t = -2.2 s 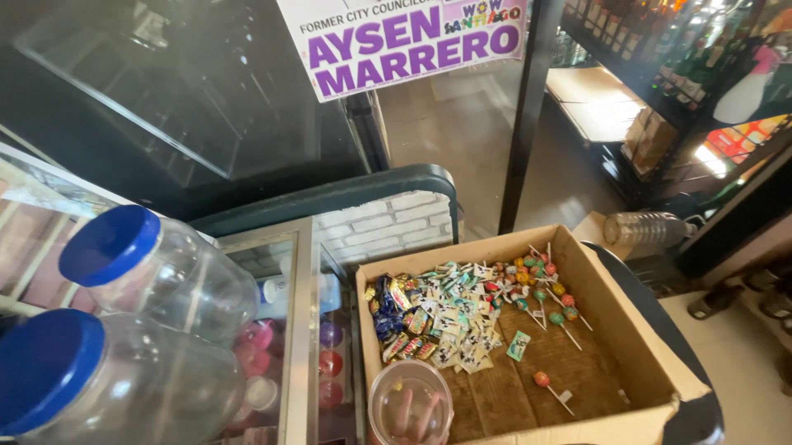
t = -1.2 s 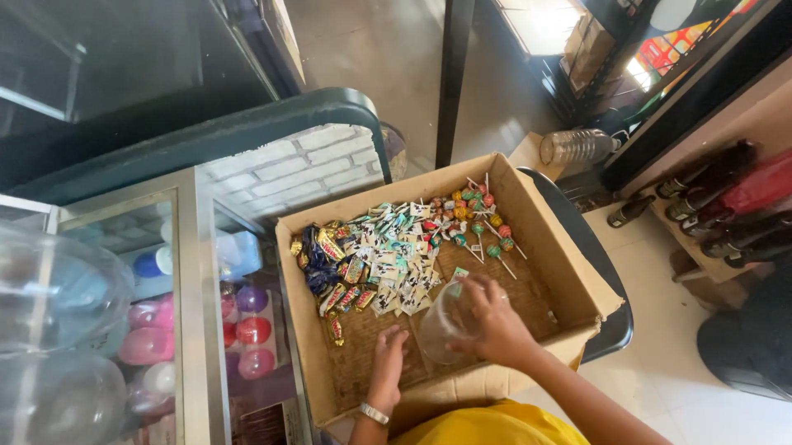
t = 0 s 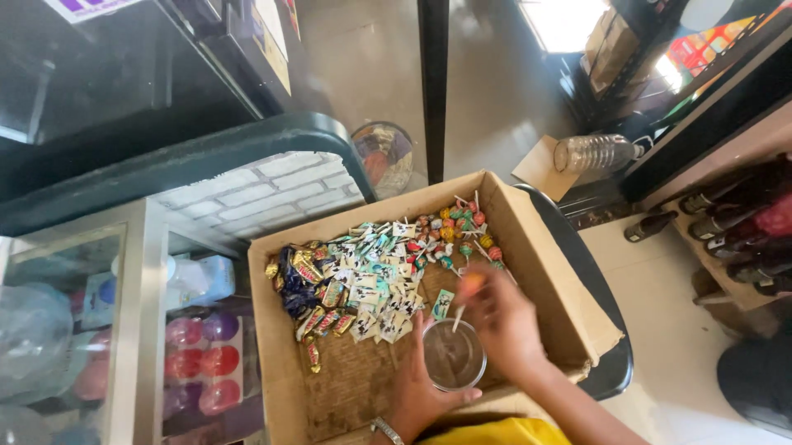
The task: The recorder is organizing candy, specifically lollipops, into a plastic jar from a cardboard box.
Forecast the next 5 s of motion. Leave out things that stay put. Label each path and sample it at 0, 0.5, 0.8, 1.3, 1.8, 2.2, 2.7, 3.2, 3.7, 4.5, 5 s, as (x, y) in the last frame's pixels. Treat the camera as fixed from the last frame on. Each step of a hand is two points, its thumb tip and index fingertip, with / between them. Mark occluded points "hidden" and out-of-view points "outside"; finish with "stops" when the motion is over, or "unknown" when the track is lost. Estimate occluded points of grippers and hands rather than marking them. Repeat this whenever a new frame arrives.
clear plastic jar: (450, 356) (471, 351) (477, 350) (477, 347) (474, 351) (473, 346) (476, 355) (460, 344) (462, 339) (472, 334) (471, 335)
orange-red lollipop: (470, 286) hidden hidden hidden hidden hidden (454, 334) (443, 319) (441, 311) hidden hidden
orange-red lollipop: (495, 253) (495, 253) (495, 253) (495, 253) (495, 253) (495, 253) (495, 253) (488, 249) (480, 245) hidden hidden
left hand: (477, 387)/(411, 306) (487, 397)/(452, 309) (489, 392)/(457, 309) (492, 388)/(454, 305) (484, 392)/(454, 309) (488, 391)/(451, 307) (490, 399)/(454, 312) (480, 379)/(435, 307) (482, 375)/(437, 301) (491, 369)/(441, 302) (493, 369)/(443, 304)
right hand: (473, 296)/(476, 269) (457, 354)/(455, 344) (455, 356)/(451, 344) (454, 354)/(451, 348) (450, 338)/(451, 347) (460, 351)/(464, 351) (477, 351)/(469, 347) (487, 266)/(490, 251) (475, 255)/(489, 244) (450, 324)/(458, 321) (451, 327)/(452, 325)

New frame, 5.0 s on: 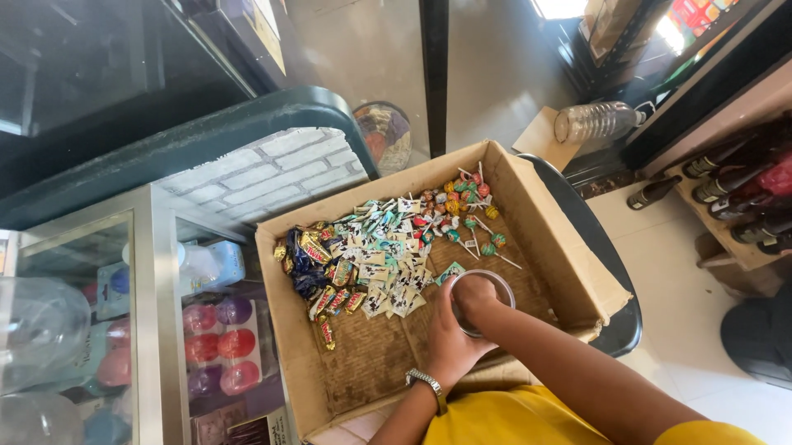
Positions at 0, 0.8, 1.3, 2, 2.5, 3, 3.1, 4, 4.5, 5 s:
clear plastic jar: (481, 304) (479, 305) (478, 306) (479, 299) (481, 316) (487, 314) (489, 314) (493, 322) stops
orange-red lollipop: hidden hidden (462, 287) (459, 271) (456, 299) hidden hidden hidden hidden hidden
pink-red lollipop: (484, 190) (484, 190) (484, 190) (498, 224) (507, 246) (486, 298) (475, 301) hidden hidden hidden
left hand: (504, 337)/(452, 276) (499, 338)/(450, 276) (504, 339)/(447, 277) (503, 330)/(446, 272) (498, 330)/(431, 282) (468, 325)/(454, 327) (470, 324)/(453, 325) (474, 328)/(459, 331) stops
right hand: (459, 302)/(459, 301) (463, 309)/(462, 304) (513, 230)/(506, 222) (486, 188)/(482, 182) (524, 262)/(527, 267) (513, 329)/(515, 331) (497, 324)/(499, 324) (476, 329)/(480, 326) stops

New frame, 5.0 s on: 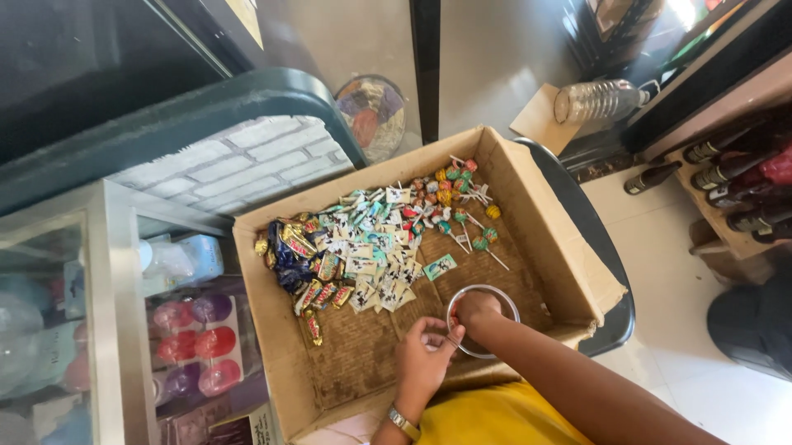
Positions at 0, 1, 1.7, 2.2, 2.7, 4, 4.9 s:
clear plastic jar: (483, 321) (482, 329) (477, 317) (477, 314) (470, 311) (473, 307) (481, 315)
red and yellow lollipop: hidden hidden hidden (511, 173) (467, 310) hidden (468, 326)
left hand: (462, 328)/(447, 330) (458, 317)/(444, 303) (457, 322)/(444, 307) (456, 325)/(441, 308) (454, 325)/(438, 311) (460, 326)/(439, 313) (456, 307)/(449, 300)
right hand: (464, 320)/(468, 318) (454, 192)/(450, 187) (448, 189)/(446, 181) (510, 185)/(512, 175) (464, 314)/(470, 302) (456, 310)/(458, 305) (465, 167)/(461, 177)

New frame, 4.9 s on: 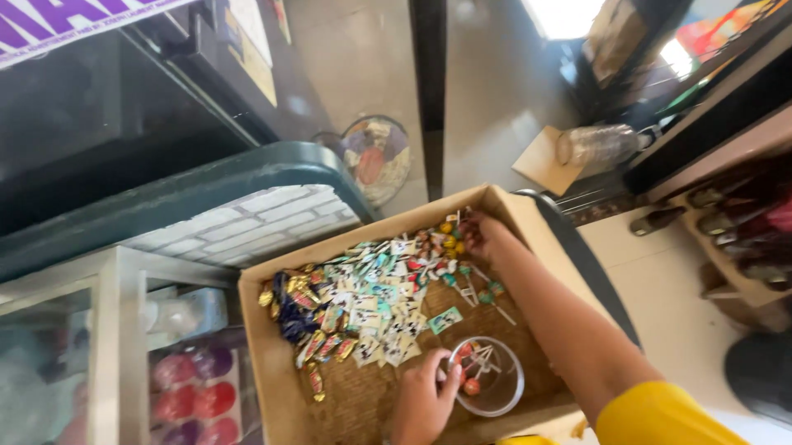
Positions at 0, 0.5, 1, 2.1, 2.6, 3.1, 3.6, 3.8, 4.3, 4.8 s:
red and yellow lollipop: (471, 215) (472, 214) (479, 350) hidden hidden hidden hidden hidden hidden hidden
right hand: (470, 212)/(467, 222) (474, 219)/(470, 227) (506, 375)/(510, 375) (476, 368)/(478, 365) (485, 364)/(480, 352) (472, 373)/(472, 368) (476, 379)/(471, 369) (474, 375)/(474, 372) (471, 371)/(470, 369) (479, 375)/(484, 373)

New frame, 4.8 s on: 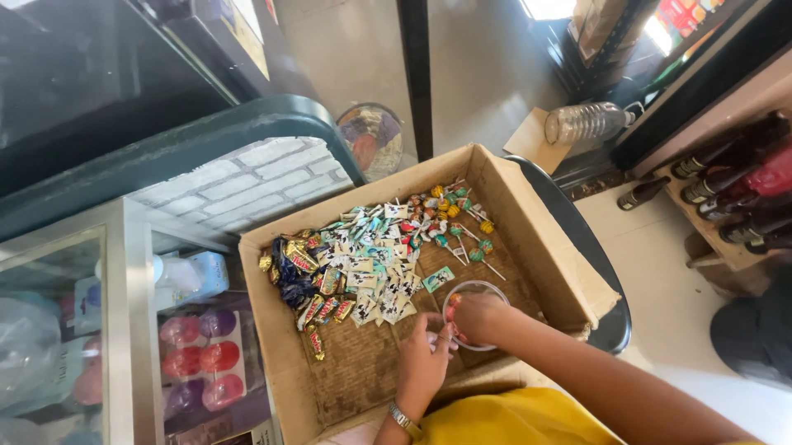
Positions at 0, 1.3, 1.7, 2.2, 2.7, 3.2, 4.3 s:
clear plastic jar: (475, 315) (464, 330) (463, 328) (459, 313) (462, 314) (466, 315) (477, 321)
red and yellow lollipop: hidden (478, 329) (482, 329) (473, 314) (475, 310) hidden (483, 313)
green lollipop: (485, 247) (485, 247) hidden hidden hidden hidden (511, 290)
left hand: (450, 326)/(443, 324) (435, 331)/(429, 343) (436, 328)/(429, 342) (437, 328)/(433, 339) (443, 333)/(439, 344) (448, 335)/(444, 345) (463, 343)/(449, 346)
right hand: (473, 333)/(477, 331) (466, 211)/(467, 200) (466, 234)/(471, 227) (456, 240)/(470, 238) (467, 241)/(474, 239) (465, 325)/(466, 318) (548, 311)/(542, 303)

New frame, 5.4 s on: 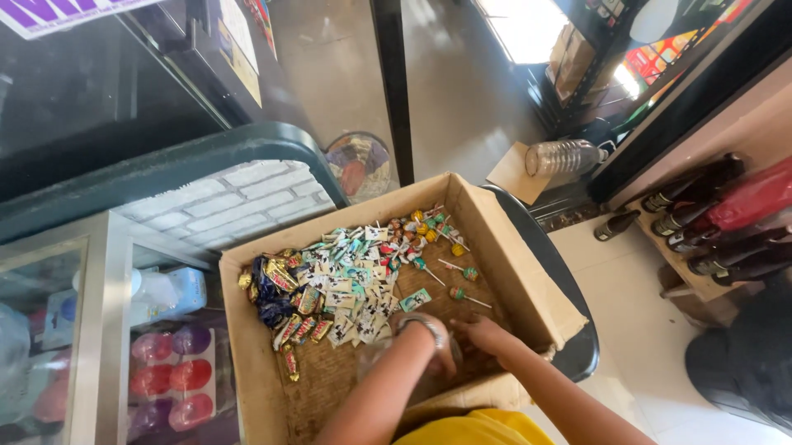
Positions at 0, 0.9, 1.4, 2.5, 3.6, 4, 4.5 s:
clear plastic jar: (408, 356) (380, 346) (413, 347) (413, 348) (411, 348) (422, 350) (411, 348)
green lollipop: (457, 293) (452, 290) (412, 340) hidden (394, 337) hidden hidden
left hand: (443, 369)/(420, 352) (398, 379)/(357, 325) (426, 378)/(391, 319) (425, 385)/(388, 315) (428, 381)/(391, 307) (428, 354)/(426, 349) (418, 350)/(417, 343)
right hand: (451, 319)/(451, 336) (460, 293)/(459, 282) (422, 340)/(412, 314) (416, 355)/(415, 349) (513, 331)/(513, 333) (503, 333)/(505, 335) (496, 334)/(497, 334)

